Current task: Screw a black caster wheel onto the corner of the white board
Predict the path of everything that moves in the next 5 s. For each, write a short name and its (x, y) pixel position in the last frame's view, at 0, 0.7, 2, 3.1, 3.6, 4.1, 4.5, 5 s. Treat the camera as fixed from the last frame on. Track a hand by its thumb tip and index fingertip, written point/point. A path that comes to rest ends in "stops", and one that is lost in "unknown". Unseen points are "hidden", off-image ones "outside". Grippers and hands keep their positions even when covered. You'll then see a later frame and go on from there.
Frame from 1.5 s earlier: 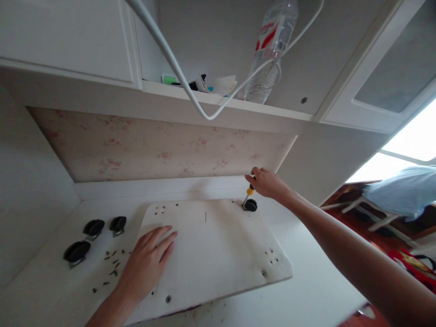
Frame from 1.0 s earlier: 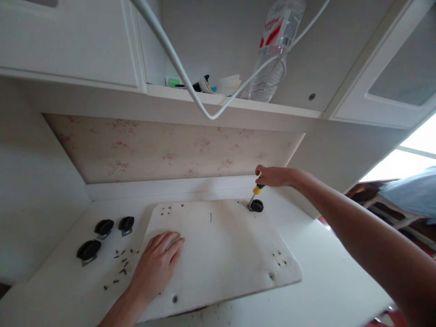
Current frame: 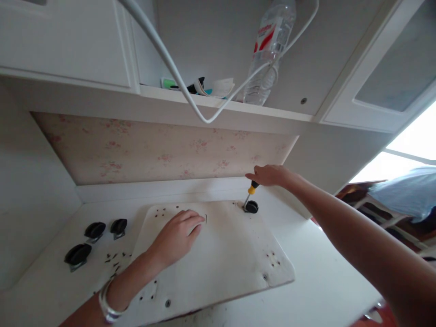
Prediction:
left hand: (199, 225)/(206, 223) (258, 187)/(255, 184) (256, 189)/(255, 184) (255, 189)/(252, 186) (255, 192)/(252, 188) (255, 193)/(252, 189) (241, 204)/(240, 199) (241, 209)/(240, 204)

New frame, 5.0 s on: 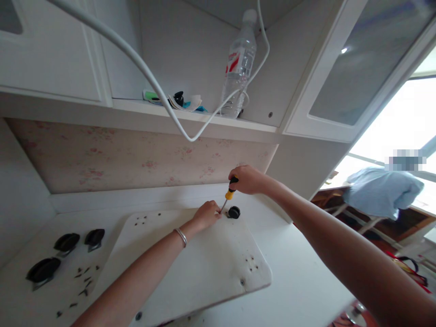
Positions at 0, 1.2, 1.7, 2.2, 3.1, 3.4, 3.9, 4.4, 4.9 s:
yellow and black screwdriver: (229, 194) (243, 193) (243, 193) (243, 195) (248, 195) (250, 194) (247, 195) stops
left hand: (222, 215)/(222, 209) (105, 254)/(109, 258) unknown
right hand: (229, 185)/(230, 181) (244, 186)/(244, 181) (245, 186)/(246, 181) (244, 186)/(245, 181) (251, 186)/(252, 182) (253, 186)/(255, 183) (251, 188)/(253, 184) (248, 187)/(248, 182) (247, 185)/(247, 181)

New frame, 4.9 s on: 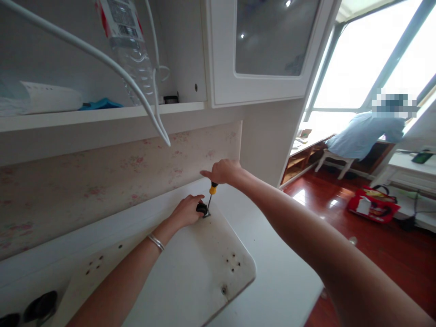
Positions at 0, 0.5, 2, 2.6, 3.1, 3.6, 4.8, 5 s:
yellow and black screwdriver: (213, 190) (212, 191) (206, 191) (197, 185) (194, 182) (200, 186) (218, 192) (233, 205)
black caster wheel: (202, 208) (202, 209) (202, 209) (201, 208) (201, 206) (201, 208) (194, 209) (183, 214)
left hand: (202, 213)/(205, 198) (202, 213)/(205, 197) (205, 210)/(204, 197) (203, 208)/(203, 200) (204, 207)/(203, 200) (202, 208)/(200, 201) (195, 210)/(193, 202) (185, 215)/(183, 206)
right hand: (210, 180)/(211, 174) (205, 179)/(207, 173) (198, 183)/(199, 176) (186, 178)/(200, 171) (191, 177)/(194, 171) (193, 176)/(197, 170) (225, 188)/(227, 183) (237, 188)/(240, 187)

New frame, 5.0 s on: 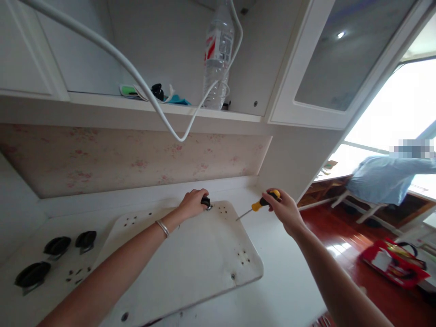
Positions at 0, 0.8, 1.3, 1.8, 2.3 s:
yellow and black screwdriver: (257, 206) (174, 242) (156, 252) (141, 256) (137, 255)
black caster wheel: (206, 203) (152, 242) (137, 250) (121, 258) (73, 249)
left hand: (208, 204)/(207, 196) (149, 247)/(158, 230) (129, 259)/(138, 238) (114, 266)/(123, 243) (74, 254)/(82, 235)
right hand: (265, 193)/(266, 193) (167, 242)/(167, 241) (148, 258)/(155, 251) (137, 258)/(143, 256) (132, 255)/(134, 262)

